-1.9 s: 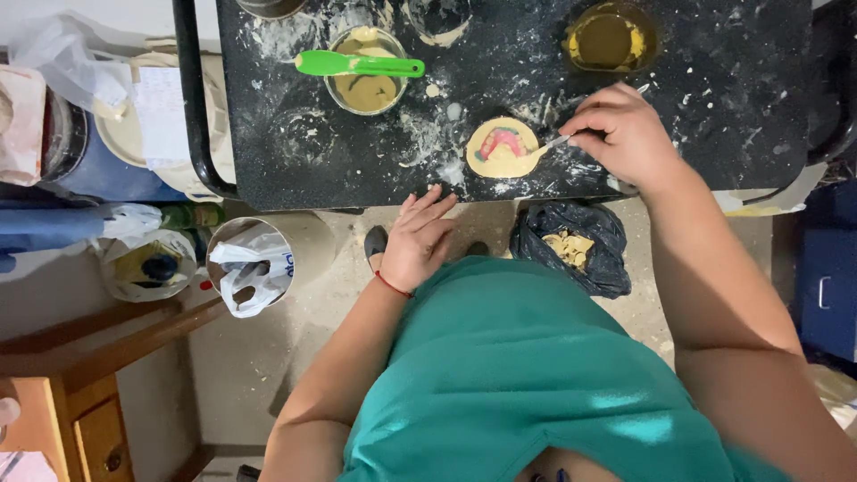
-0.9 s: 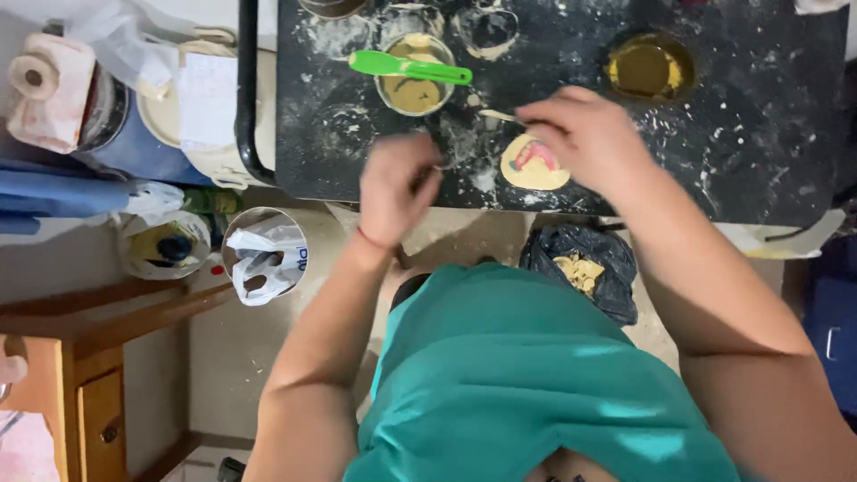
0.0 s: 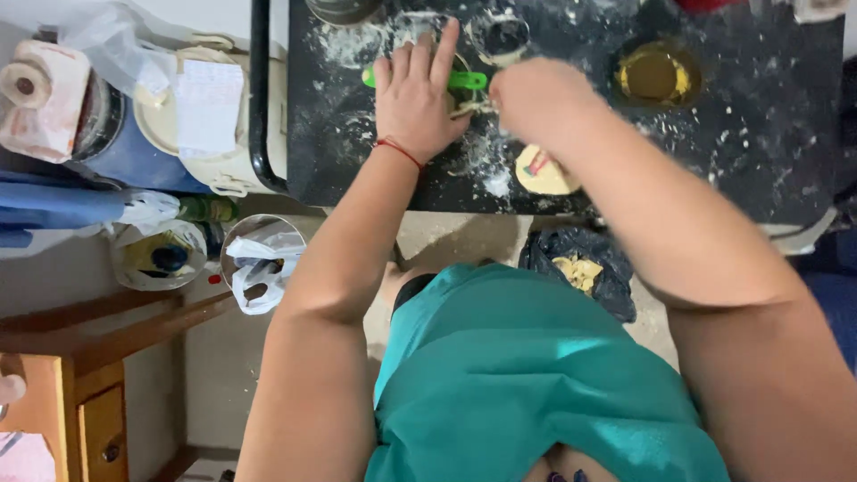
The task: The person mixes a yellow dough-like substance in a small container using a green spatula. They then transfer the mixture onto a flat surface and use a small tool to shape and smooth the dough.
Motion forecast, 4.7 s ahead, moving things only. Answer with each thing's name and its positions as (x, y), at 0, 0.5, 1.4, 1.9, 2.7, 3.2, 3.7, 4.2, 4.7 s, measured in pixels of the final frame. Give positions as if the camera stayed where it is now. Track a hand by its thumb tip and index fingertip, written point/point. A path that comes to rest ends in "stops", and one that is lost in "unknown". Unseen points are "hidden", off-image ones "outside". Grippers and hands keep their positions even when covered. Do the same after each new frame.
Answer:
small metal sculpting tool: (482, 107) (644, 163) (623, 141) (616, 132) hidden hidden (459, 130) (570, 214) (571, 201)
left hand: (469, 113)/(449, 22) (512, 191)/(514, 120) (509, 213)/(496, 152) (484, 209)/(477, 168) (419, 131)/(422, 30) (420, 127)/(416, 33) (423, 136)/(419, 39) (455, 225)/(467, 205) (456, 218)/(461, 210)
right hand: (509, 113)/(505, 125) (645, 149)/(628, 159) (615, 147)/(612, 134) (613, 139)/(607, 124) (488, 110)/(486, 96) (477, 114)/(471, 115) (462, 139)/(463, 126) (567, 219)/(571, 210) (559, 200)/(560, 194)

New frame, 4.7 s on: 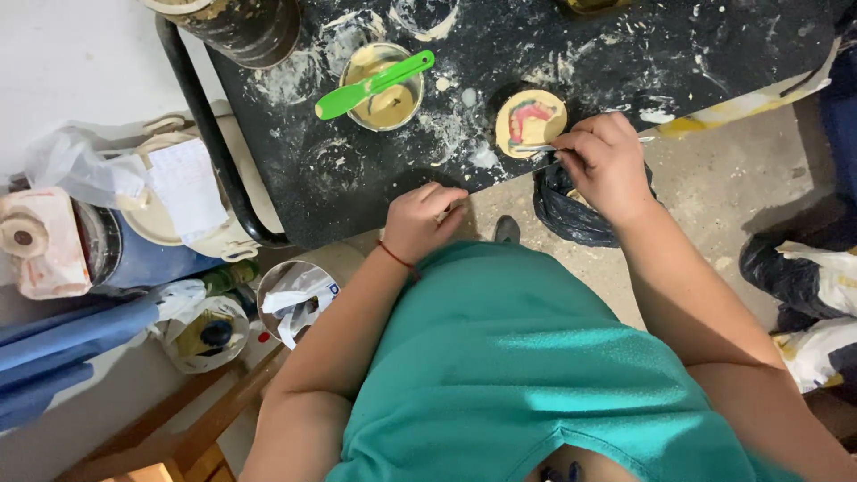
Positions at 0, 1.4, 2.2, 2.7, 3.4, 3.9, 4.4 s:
small metal sculpting tool: (569, 145) (561, 146) (554, 149) (543, 146) (560, 160) (571, 155) (571, 149)
right hand: (557, 148)/(556, 142) (558, 143)/(554, 145) (551, 144)/(543, 147) (549, 137)/(532, 146) (559, 163)/(556, 153) (568, 157)/(567, 154) (568, 150)/(566, 146)

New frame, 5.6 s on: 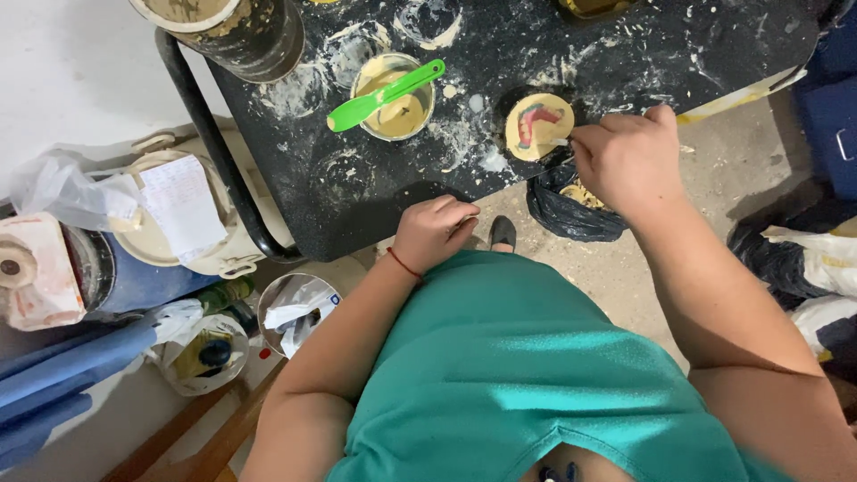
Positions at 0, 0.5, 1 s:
small metal sculpting tool: (573, 142) (571, 169) (583, 161)
right hand: (583, 140)/(579, 137) (565, 169)/(564, 162) (578, 159)/(577, 153)

